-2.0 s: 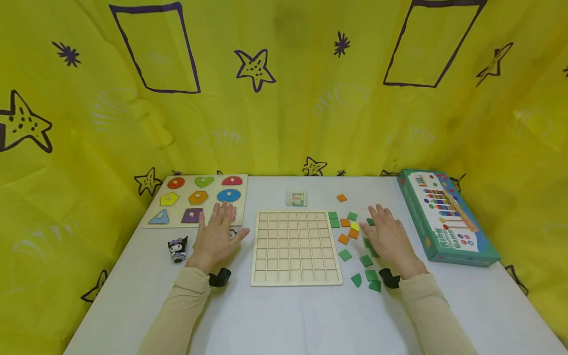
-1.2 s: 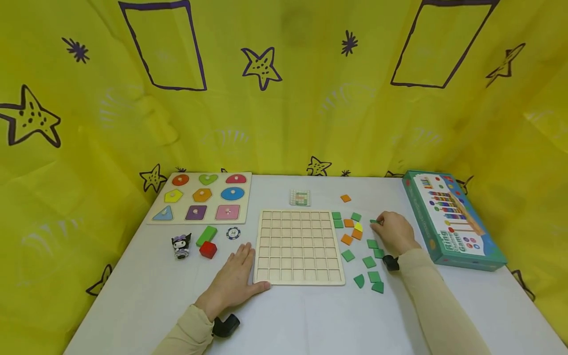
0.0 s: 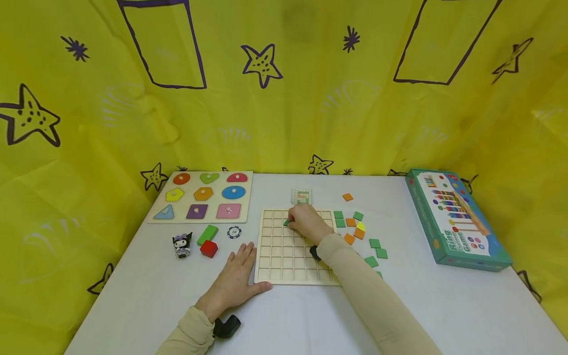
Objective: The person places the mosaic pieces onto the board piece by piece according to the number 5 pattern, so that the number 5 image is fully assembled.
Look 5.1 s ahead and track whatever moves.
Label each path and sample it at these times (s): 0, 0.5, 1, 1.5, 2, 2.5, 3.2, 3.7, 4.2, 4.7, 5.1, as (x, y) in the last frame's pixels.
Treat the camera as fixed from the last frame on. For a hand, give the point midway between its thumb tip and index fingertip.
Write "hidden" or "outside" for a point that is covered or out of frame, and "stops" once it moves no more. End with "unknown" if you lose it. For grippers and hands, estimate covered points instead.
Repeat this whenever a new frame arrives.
green square mosaic tile: (359, 216) (359, 216) (359, 216) (359, 216) (357, 216) (329, 212) (297, 221) stops
green square mosaic tile: (338, 214) (338, 214) (338, 214) (338, 214) (338, 214) (338, 214) (338, 214) (338, 214) (338, 213) (321, 217) (308, 222)
right hand: (293, 225) (293, 225) (296, 224) (364, 212) (363, 218) (335, 214) (301, 224) (339, 211) (344, 214) (327, 218) (313, 223)

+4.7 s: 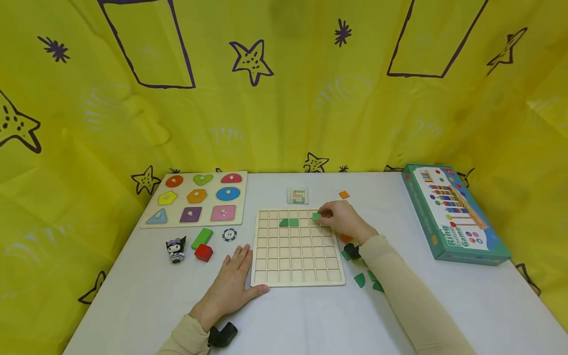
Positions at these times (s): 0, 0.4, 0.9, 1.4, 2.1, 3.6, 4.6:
green square mosaic tile: (317, 216) (304, 222) stops
green square mosaic tile: (337, 222) (337, 222) (337, 222) (337, 222) (337, 222) (314, 221) (314, 221)
right hand: (323, 217) (310, 223) (308, 223) (330, 207) (360, 221) (318, 224) (350, 241)

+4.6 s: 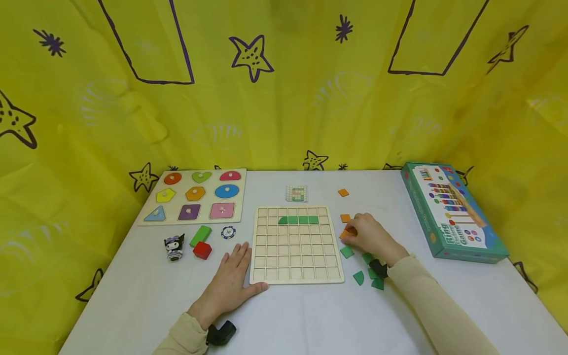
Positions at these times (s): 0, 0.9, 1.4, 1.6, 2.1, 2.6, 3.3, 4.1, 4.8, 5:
orange square mosaic tile: (345, 235) (325, 226) (285, 228) stops
orange square mosaic tile: (343, 192) (343, 192) (343, 192) (343, 192) (343, 192) (343, 192) (341, 196) (283, 238) stops
right hand: (349, 239) (327, 229) (288, 231) (287, 232) (287, 232) (341, 194) (346, 197) (286, 241) (323, 216) (345, 214)

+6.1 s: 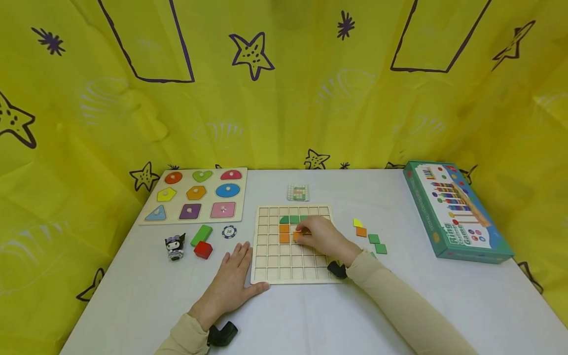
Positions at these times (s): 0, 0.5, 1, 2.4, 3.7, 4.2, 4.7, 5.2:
orange square mosaic tile: (361, 232) (361, 232) hidden (307, 238) stops
yellow quarter-circle mosaic tile: (358, 223) (358, 223) (358, 223) (358, 223) (357, 221) (339, 225) (319, 235) (317, 237)
right hand: (300, 238) (298, 242) (352, 229) (311, 241) (359, 223) (341, 228) (320, 239) (321, 238)

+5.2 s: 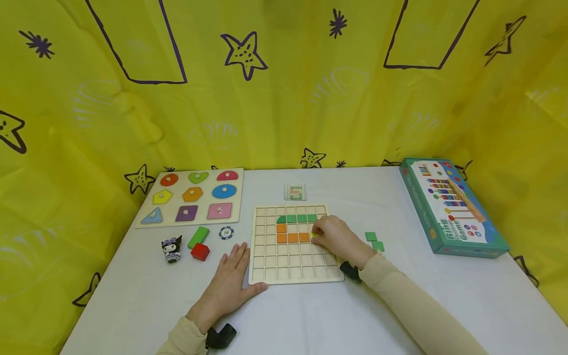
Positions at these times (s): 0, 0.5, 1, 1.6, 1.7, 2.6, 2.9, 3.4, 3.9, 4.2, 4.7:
green square mosaic tile: (371, 236) (371, 236) (369, 234) (324, 241) (320, 244) (316, 247) stops
green square mosaic tile: (378, 246) (378, 246) (378, 246) (378, 246) (378, 246) (378, 245) (378, 244) (379, 239) (357, 240) (326, 255) (318, 258)
right hand: (318, 237) (367, 233) (371, 236) (328, 244) (323, 247) (360, 234) (381, 243) (386, 243) (362, 244) (335, 257) (327, 258)

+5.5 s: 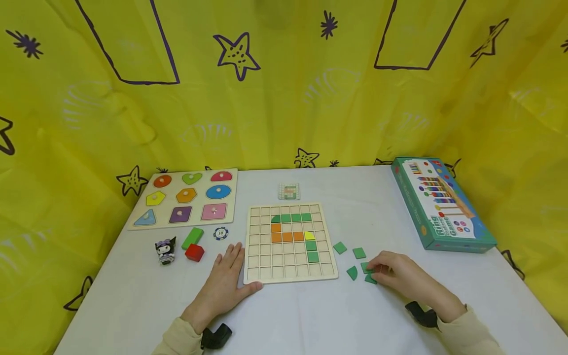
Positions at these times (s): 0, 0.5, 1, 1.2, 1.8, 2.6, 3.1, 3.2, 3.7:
green quarter-circle mosaic tile: (352, 272) (350, 272) (336, 266) (320, 268) (314, 268) stops
green square mosaic tile: (359, 252) (359, 252) (359, 252) (359, 252) (357, 251) (356, 249) (352, 245) (349, 242) (306, 266)
right hand: (372, 273) (354, 275) (340, 268) (325, 269) (328, 259) (363, 252) (358, 247) (354, 246) (312, 268)

